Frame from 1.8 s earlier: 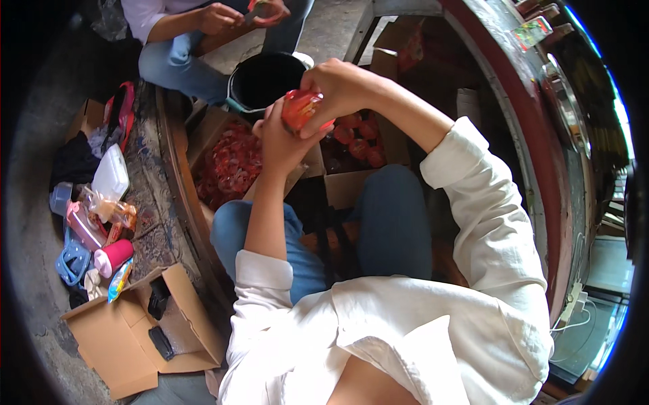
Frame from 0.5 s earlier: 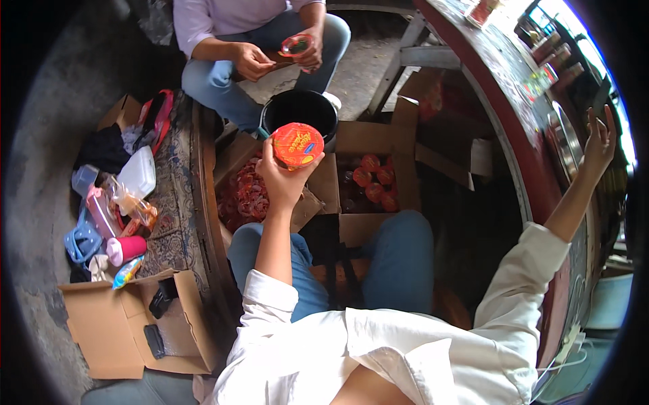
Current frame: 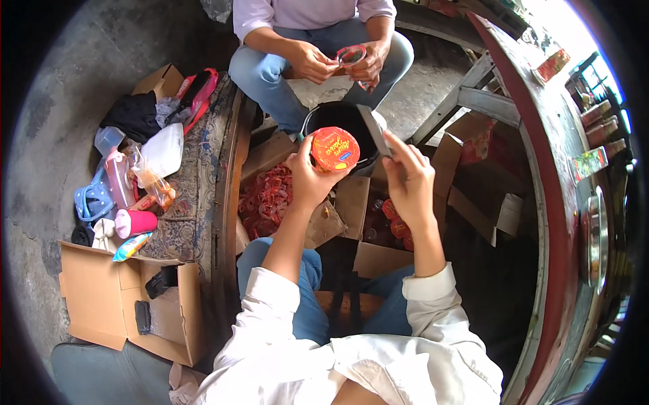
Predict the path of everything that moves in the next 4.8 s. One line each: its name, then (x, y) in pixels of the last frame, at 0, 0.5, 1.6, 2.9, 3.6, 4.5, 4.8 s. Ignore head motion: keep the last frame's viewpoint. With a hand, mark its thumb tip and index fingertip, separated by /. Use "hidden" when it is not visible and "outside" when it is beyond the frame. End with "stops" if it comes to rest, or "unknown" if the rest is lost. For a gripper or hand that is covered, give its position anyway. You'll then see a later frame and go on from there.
plastic drink cup with red foil lid: (334, 149) (354, 154) (359, 163) (354, 162) (361, 182) stops
metal knife blade: (374, 131) (366, 151) (367, 160) (383, 167) (369, 176) stops
left hand: (352, 163)/(329, 135) (370, 167)/(352, 142) (372, 178)/(356, 151) (363, 177)/(352, 148) (358, 208)/(369, 166) stops
right hand: (392, 160)/(389, 134) (389, 181)/(374, 156) (387, 190)/(375, 166) (414, 188)/(396, 171) (402, 194)/(378, 178) stops

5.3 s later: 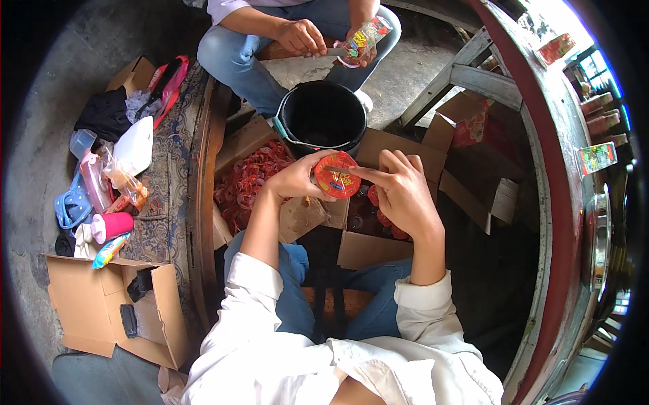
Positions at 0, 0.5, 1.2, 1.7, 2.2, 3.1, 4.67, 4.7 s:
plastic drink cup with red foil lid: (338, 174) (336, 174) (340, 175) (339, 175) (330, 166) (313, 123) (297, 127) (297, 130)
metal knife blade: (344, 170) (343, 172) (345, 174) (350, 174) (366, 168) (443, 128) (471, 134) (472, 135)
left hand: (335, 203)/(347, 157) (335, 201)/(346, 153) (337, 205)/(348, 160) (338, 204)/(348, 158) (331, 195)/(336, 148) (323, 138)/(307, 116) (306, 146)/(301, 135) (306, 147)/(301, 136)
right hand: (381, 186)/(355, 173) (381, 187)/(356, 173) (376, 189)/(354, 176) (380, 186)/(360, 175) (400, 180)/(381, 167) (451, 153)/(454, 134) (474, 160)/(481, 142) (474, 160)/(482, 143)

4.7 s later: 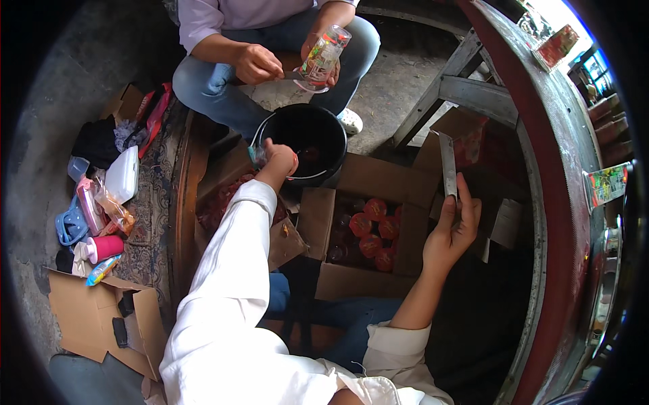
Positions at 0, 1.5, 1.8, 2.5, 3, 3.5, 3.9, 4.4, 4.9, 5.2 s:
plastic drink cup with red foil lid: (274, 157) (271, 216) (273, 211) (273, 212) (276, 217) (285, 220) (289, 227) (292, 229) (291, 235) (286, 237)
metal knife blade: (447, 165) (317, 206) (313, 212) (297, 232) (303, 229) (310, 235) (317, 219) (315, 219) (311, 219) (303, 218)
left hand: (282, 175)/(280, 163) (295, 240)/(283, 210) (291, 236)/(283, 206) (296, 233)/(280, 205) (293, 243)/(303, 226) (298, 240)/(318, 233) (303, 251)/(312, 228) (299, 256)/(308, 227) (306, 268)/(304, 233) (310, 266)/(300, 228)
right hand: (450, 197)/(461, 175) (315, 228)/(320, 226) (313, 233)/(319, 230) (301, 244)/(303, 242) (304, 245)/(306, 245) (310, 241)/(311, 241) (319, 237)/(320, 235) (320, 237)/(320, 233) (318, 240)/(316, 235) (314, 242)/(311, 237)

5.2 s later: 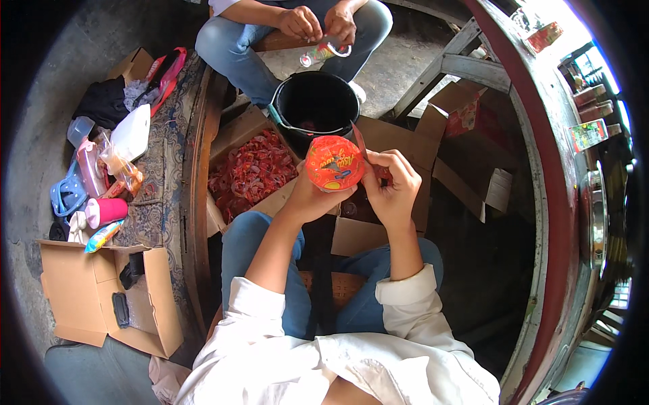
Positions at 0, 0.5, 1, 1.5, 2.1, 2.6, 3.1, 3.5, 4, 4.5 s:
left hand: (357, 190)/(348, 155) (347, 183)/(334, 147) (342, 176)/(341, 150) (346, 180)/(344, 143) (349, 181)/(342, 148) (347, 188)/(342, 149) (339, 193)/(342, 151) (344, 177)/(332, 141) (350, 183)/(343, 150) (348, 190)/(346, 156)

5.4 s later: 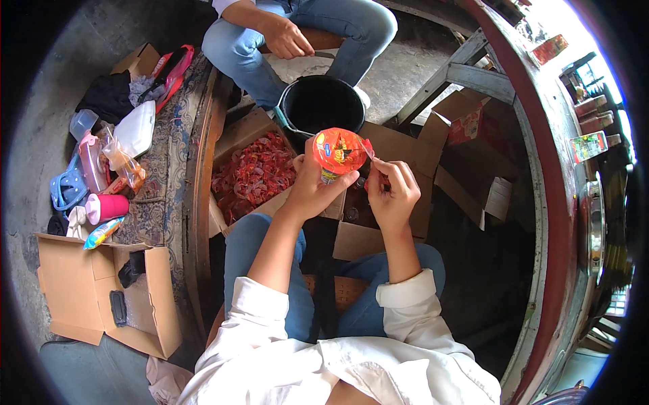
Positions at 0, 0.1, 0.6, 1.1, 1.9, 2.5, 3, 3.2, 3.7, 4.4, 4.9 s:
plastic drink cup with red foil lid: (339, 152) (339, 151) (346, 160) (347, 164) (343, 161) (346, 169) (343, 169) (339, 162) (346, 172) (349, 161) (342, 155)
metal knife blade: (368, 151) (367, 150) (367, 150) (374, 145) (372, 148) (370, 146) (370, 146) (366, 148) (370, 148) (379, 145) (382, 145)
left hand: (355, 179)/(335, 141) (354, 179)/(334, 140) (358, 187)/(342, 142) (357, 193)/(348, 148) (361, 189)/(346, 144) (359, 198)/(353, 151) (353, 198)/(351, 149) (349, 190)/(345, 143) (353, 202)/(357, 153) (351, 182)/(350, 144) (350, 171)/(344, 144)

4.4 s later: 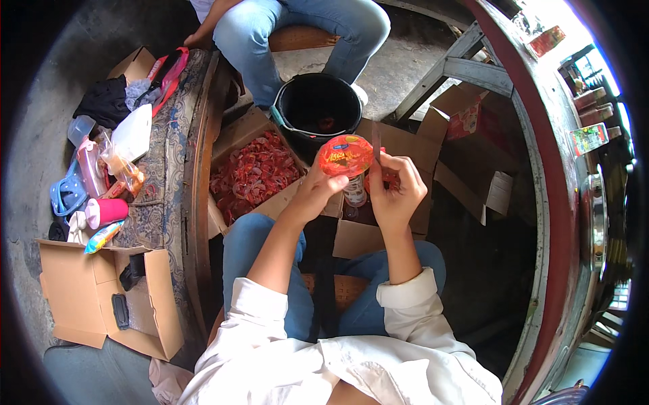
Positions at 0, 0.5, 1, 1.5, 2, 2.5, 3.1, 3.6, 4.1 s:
left hand: (349, 180)/(347, 141) (347, 169)/(341, 141) (352, 168)/(346, 145) (358, 176)/(354, 152) (349, 168)/(348, 144) (348, 168)/(340, 144) (354, 179)/(352, 158) (348, 182)/(349, 150) (340, 179)/(340, 148)

